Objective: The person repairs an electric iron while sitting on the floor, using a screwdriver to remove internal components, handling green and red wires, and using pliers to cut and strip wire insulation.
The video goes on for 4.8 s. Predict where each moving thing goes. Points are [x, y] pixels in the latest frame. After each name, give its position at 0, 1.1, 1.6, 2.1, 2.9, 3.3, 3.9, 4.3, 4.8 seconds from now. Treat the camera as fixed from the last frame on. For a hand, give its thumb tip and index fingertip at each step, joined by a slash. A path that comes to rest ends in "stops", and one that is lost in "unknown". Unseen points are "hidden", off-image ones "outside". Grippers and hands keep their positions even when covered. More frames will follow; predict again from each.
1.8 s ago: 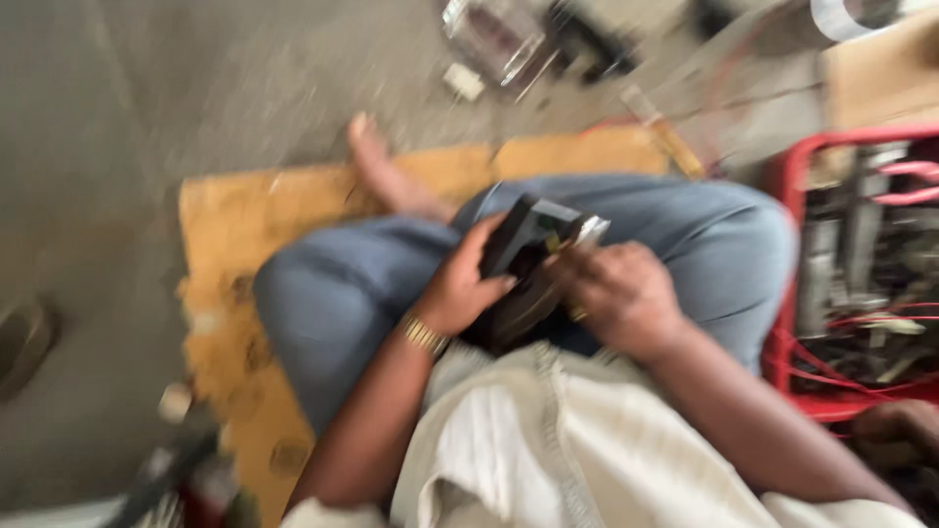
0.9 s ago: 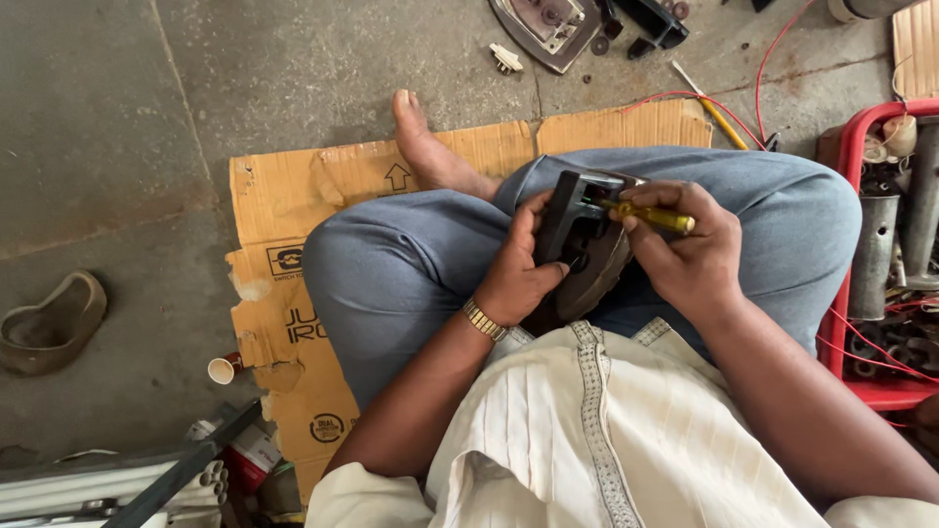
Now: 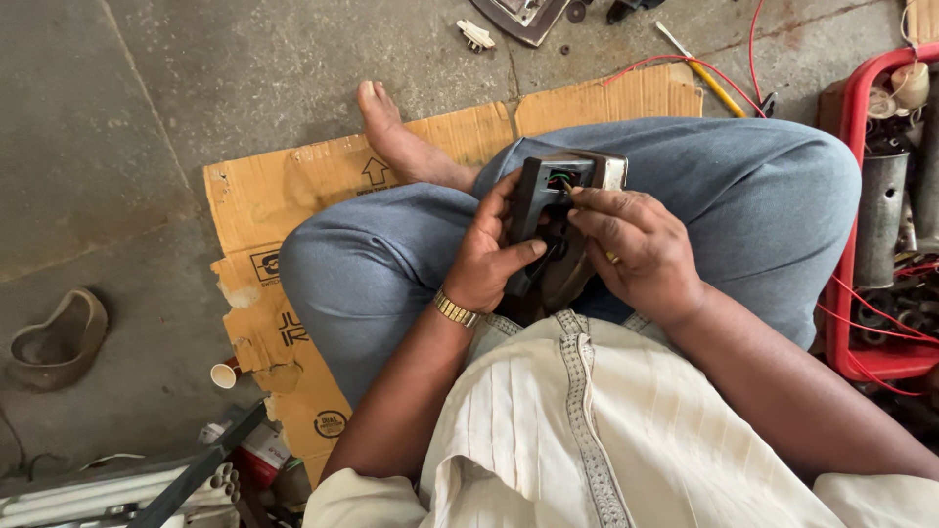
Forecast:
black-handled electric iron: [560, 223] [553, 237] [554, 237] [551, 241] [554, 236] [555, 242] [565, 243] [572, 230] [559, 238]
screwdriver with translucent yellow handle: [590, 220] [584, 246] [573, 243] [587, 272] [596, 201] [576, 188] [556, 162] [676, 211] [580, 248]
left hand: [541, 248]/[525, 170] [536, 256]/[550, 192] [541, 257]/[548, 187] [537, 255]/[540, 186] [539, 254]/[545, 190] [548, 258]/[554, 193] stops
right hand: [584, 242]/[574, 216] [600, 249]/[574, 215] [592, 229]/[581, 210] [587, 267]/[580, 245] [591, 210]/[617, 189] [570, 206]/[575, 169] [561, 185]/[541, 134] [658, 203]/[662, 168] [582, 246]/[579, 223]

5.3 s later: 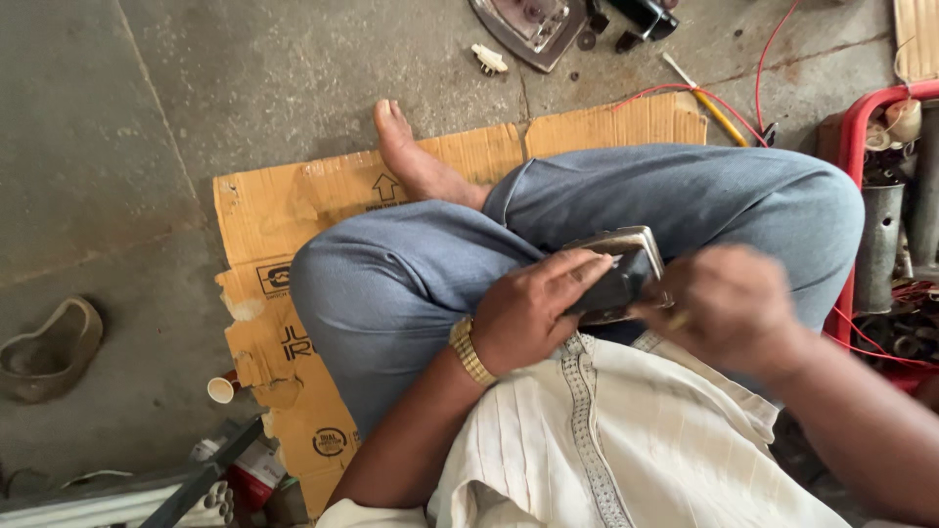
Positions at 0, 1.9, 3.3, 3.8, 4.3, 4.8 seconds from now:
black-handled electric iron: [605, 276] [572, 257] [575, 210] [563, 205] [579, 225] [631, 251]
screwdriver with translucent yellow handle: [675, 318] hidden [619, 115] stops
cord with green and black wires: hidden hidden [793, 142] [774, 152] [741, 131] [704, 95]
left hand: [576, 305]/[609, 253] [570, 287]/[584, 239] [542, 246]/[558, 241] [544, 247]/[553, 237] [566, 261]/[584, 249] [610, 250]/[618, 184]
right hand: [640, 301]/[653, 288] [722, 60]/[737, 8] [705, 233]/[705, 220] [693, 257]/[692, 243] [663, 263]/[645, 249] [702, 184]/[691, 186]

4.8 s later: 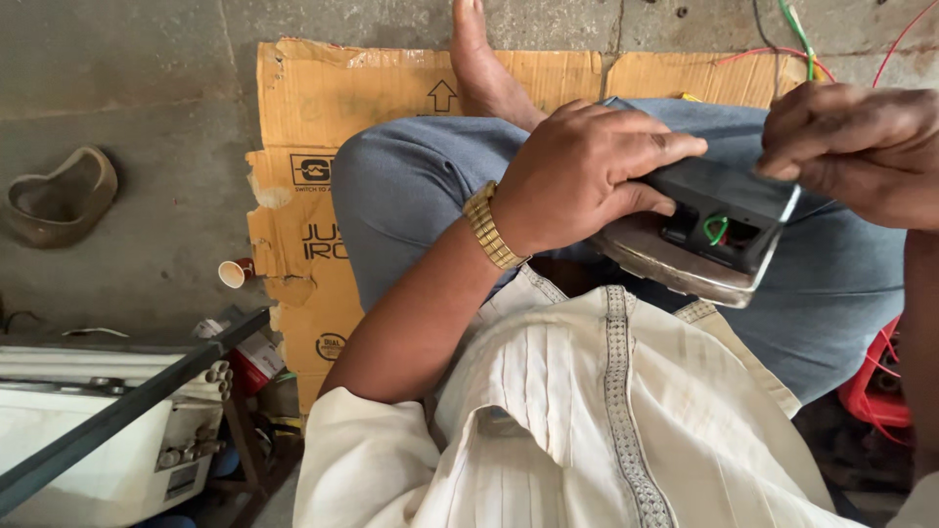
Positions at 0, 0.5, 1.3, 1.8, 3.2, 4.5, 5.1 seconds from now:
black-handled electric iron: [693, 217] [690, 232] [633, 210] [629, 211] [526, 256] [589, 233] [614, 233]
cord with green and black wires: [807, 73] [783, 53] [926, 63] outside outside outside outside
black rubber cord sleeve: hidden hidden hidden hidden hidden outside [933, 19]
left hand: [670, 213]/[699, 145] [654, 225]/[685, 154] [620, 229]/[637, 217] [607, 218]/[623, 205] [522, 255]/[517, 240] [584, 214]/[585, 193] [640, 242]/[660, 129]
right hand: [776, 167]/[765, 167] [770, 173]/[768, 172] [776, 66]/[762, 57] [757, 55]/[750, 45] outside outside outside

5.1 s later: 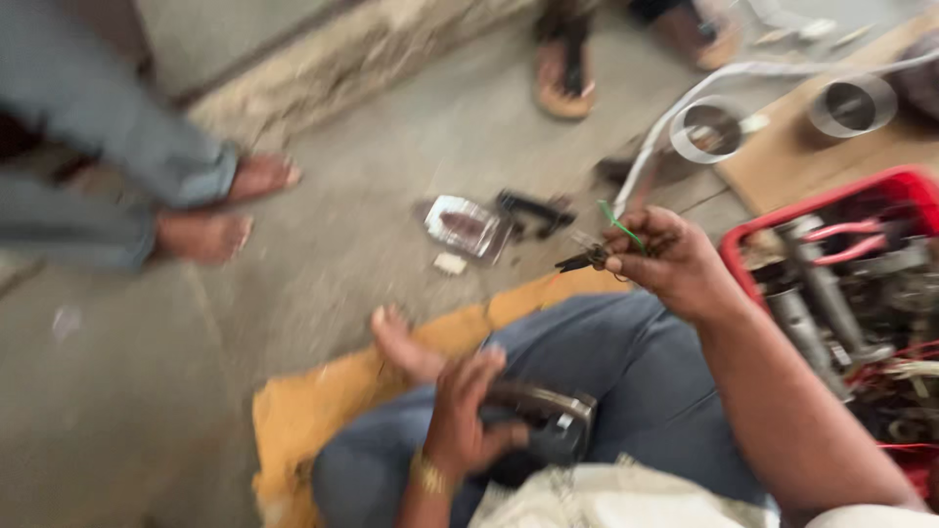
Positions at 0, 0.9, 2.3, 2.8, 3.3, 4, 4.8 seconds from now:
cord with green and black wires: [638, 242] [525, 313] [555, 299] [537, 343] [563, 275] [545, 291] [538, 293]
black rubber cord sleeve: [582, 260] [489, 337] [480, 336] [484, 304] [484, 304] hidden hidden
left hand: [527, 437]/[496, 361] [489, 352]/[477, 337] [472, 344]/[460, 335] [466, 337]/[459, 331] [446, 336]/[452, 339] [443, 340]/[438, 337] [571, 404]/[570, 410]
right hand: [615, 261]/[614, 235] [504, 328]/[494, 315] [531, 315]/[529, 304] [520, 360]/[487, 314] [548, 279]/[549, 245] [521, 302]/[524, 286] [509, 299]/[511, 282]

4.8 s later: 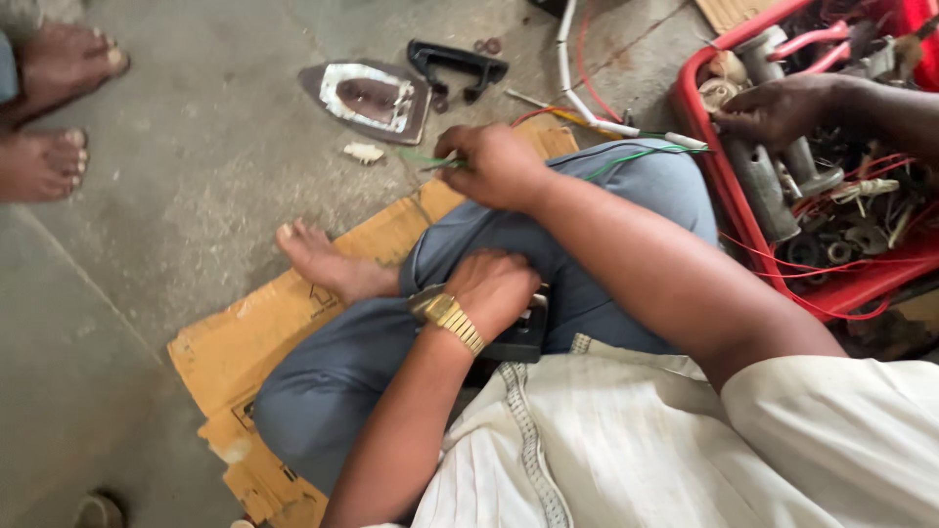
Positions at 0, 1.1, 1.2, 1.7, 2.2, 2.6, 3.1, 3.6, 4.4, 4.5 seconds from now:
black-handled electric iron: [511, 326] [511, 326] [511, 326] [511, 326] [511, 326] [511, 326] [511, 326] [511, 326] [447, 275] [432, 273]
cord with green and black wires: [477, 164] [485, 131] [480, 130] [461, 137] [459, 134] [460, 137] [493, 117] [467, 173] [476, 138] [475, 146]
ribbed black cord sleeve: hidden hidden hidden hidden [873, 120] [889, 127] [600, 134] [428, 207] [428, 147] [424, 149]
left hand: [526, 285]/[525, 290] [434, 199]/[430, 206] [443, 202]/[436, 204] [610, 286]/[590, 222] [672, 235]/[675, 192] [878, 155]/[907, 95] [597, 152]/[588, 121] [441, 222]/[409, 196] [439, 311]/[414, 269] [423, 310]/[396, 267]
right hand: [443, 177]/[443, 155] [461, 137]/[463, 109] [458, 137]/[461, 110] [446, 152]/[445, 125] [446, 152]/[447, 127] [450, 153]/[449, 131] [454, 126]/[457, 110] [442, 202]/[434, 193] [454, 157]/[429, 140] [449, 160]/[426, 141]

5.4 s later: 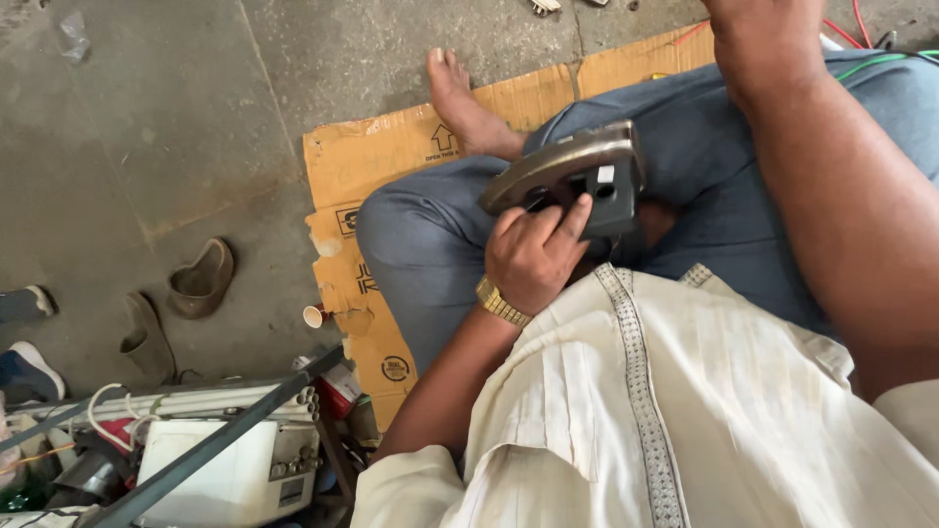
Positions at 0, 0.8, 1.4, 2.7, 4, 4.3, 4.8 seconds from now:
black-handled electric iron: [572, 183] [578, 189] [585, 188] [572, 170] [568, 172] [570, 171] [573, 165]
cord with green and black wires: [866, 63] [730, 230] [668, 273] [618, 149] [631, 148] [622, 148] [599, 158]
left hand: [587, 235]/[590, 196] [575, 228]/[543, 183] [598, 237]/[558, 189] [562, 172]/[559, 138] [576, 163]/[551, 151] [580, 164]/[547, 141] [574, 163]/[547, 135]
right hand: outside/[699, 6] [689, 230]/[662, 223] [617, 285]/[605, 271] [572, 138]/[571, 118] [595, 145]/[586, 128] [583, 143]/[592, 127] [562, 148]/[569, 145]

